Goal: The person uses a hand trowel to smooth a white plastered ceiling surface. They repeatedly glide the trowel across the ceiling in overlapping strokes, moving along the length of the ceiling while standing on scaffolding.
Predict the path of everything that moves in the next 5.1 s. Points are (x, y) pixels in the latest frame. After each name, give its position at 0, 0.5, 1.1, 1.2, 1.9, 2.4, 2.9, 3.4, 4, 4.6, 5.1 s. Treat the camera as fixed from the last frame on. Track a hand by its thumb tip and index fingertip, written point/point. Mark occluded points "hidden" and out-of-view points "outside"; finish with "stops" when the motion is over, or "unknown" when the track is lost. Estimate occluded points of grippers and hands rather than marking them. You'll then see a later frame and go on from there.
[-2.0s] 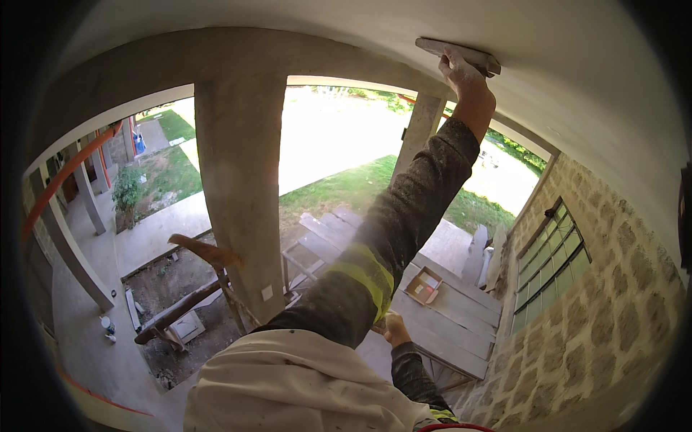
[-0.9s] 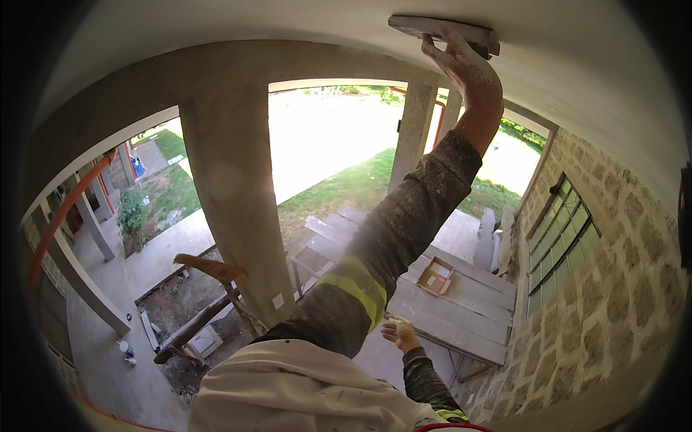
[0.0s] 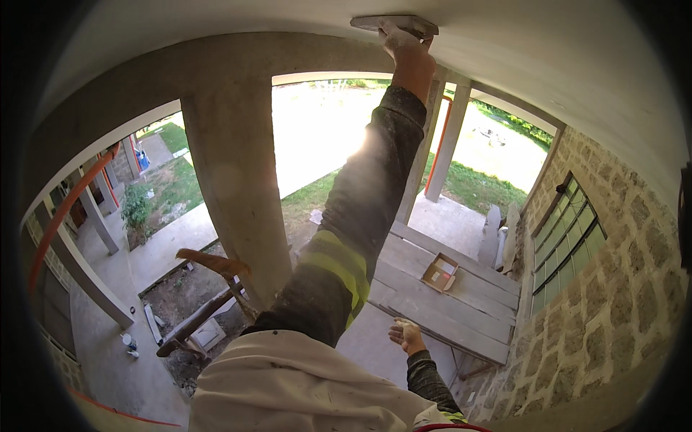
flat grey hand trowel (sanding float): (395, 25) (389, 17) (379, 13) (374, 13) (376, 7) (444, 27) (374, 9) (404, 25) (371, 9) (410, 16) (438, 18)
left hand: (375, 19)/(384, 17) (379, 17)/(382, 15) (378, 17)/(376, 15) (378, 14)/(367, 15) (380, 10)/(376, 10) (419, 14)/(422, 14) (376, 13)/(380, 12) (379, 19)/(395, 16) (376, 12)/(380, 10) (392, 8)/(406, 7) (436, 9)/(427, 7)

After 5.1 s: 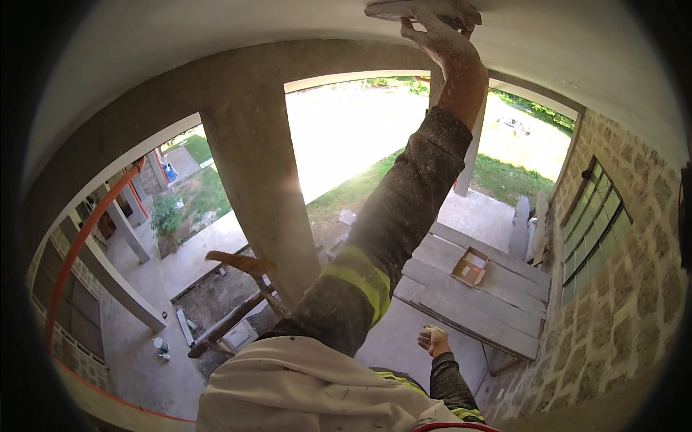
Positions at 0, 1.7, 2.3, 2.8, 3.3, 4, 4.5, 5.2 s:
flat grey hand trowel (sanding float): (423, 11) (371, 14) (411, 10) (445, 17) (380, 12) (369, 14) (367, 12) (404, 10)
left hand: (416, 3)/(412, 2) (363, 15)/(373, 1) (411, 5)/(437, 8) (424, 3)/(442, 4) (382, 15)/(384, 14) (366, 12)/(378, 14) (370, 10)/(367, 13) (414, 14)/(428, 9)

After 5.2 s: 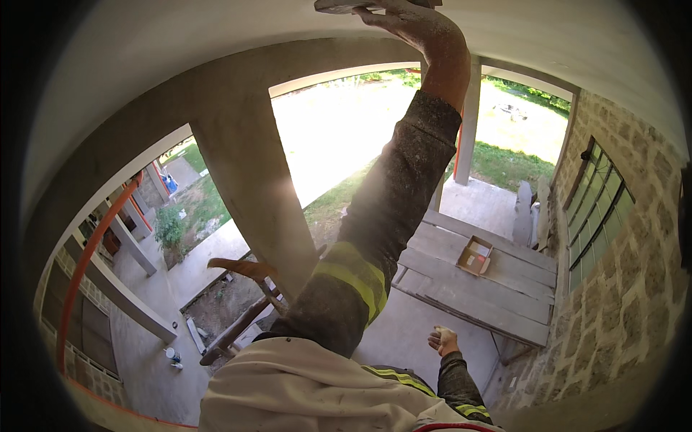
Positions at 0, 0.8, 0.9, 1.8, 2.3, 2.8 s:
flat grey hand trowel (sanding float): (373, 3) (333, 13) (354, 15) (418, 231) (325, 282) (275, 303)
left hand: (383, 6)/outside (339, 10)/(346, 7) (345, 10)/(355, 7) (409, 233)/(415, 225) (311, 274)/(301, 257) (281, 279)/(275, 270)
right hand: (439, 328)/(435, 326) (440, 332)/(437, 330) (440, 331)/(437, 329) (421, 260)/(418, 247) (332, 290)/(334, 279) (284, 312)/(279, 294)

